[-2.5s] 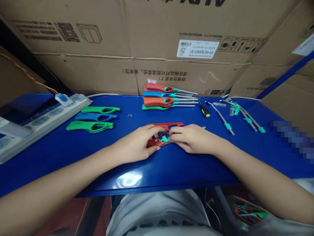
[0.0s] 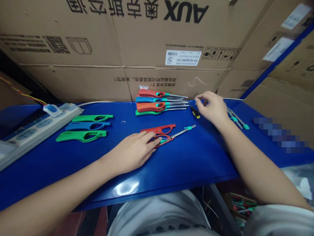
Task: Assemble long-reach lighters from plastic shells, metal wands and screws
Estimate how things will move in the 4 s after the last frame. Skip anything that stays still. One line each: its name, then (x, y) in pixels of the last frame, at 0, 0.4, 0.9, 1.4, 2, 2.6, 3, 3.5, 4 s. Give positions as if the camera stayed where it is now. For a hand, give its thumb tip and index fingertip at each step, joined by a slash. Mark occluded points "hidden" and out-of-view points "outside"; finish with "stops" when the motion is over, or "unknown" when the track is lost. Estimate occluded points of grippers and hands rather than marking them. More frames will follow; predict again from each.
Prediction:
left hand: (155, 149)/(161, 142) (156, 148)/(166, 140) (156, 148)/(166, 142) (155, 146)/(164, 136) (159, 134)/(162, 138) (159, 138)/(162, 139) (161, 138)/(163, 135) (160, 135)/(156, 134) (158, 135)/(159, 132)
right hand: (197, 100)/(195, 102) (217, 109)/(221, 108) (218, 112)/(222, 108) (214, 108)/(217, 107) (157, 140)/(160, 142) (160, 133)/(160, 134) (160, 131)/(161, 131) (158, 132)/(160, 134) (163, 131)/(162, 133)

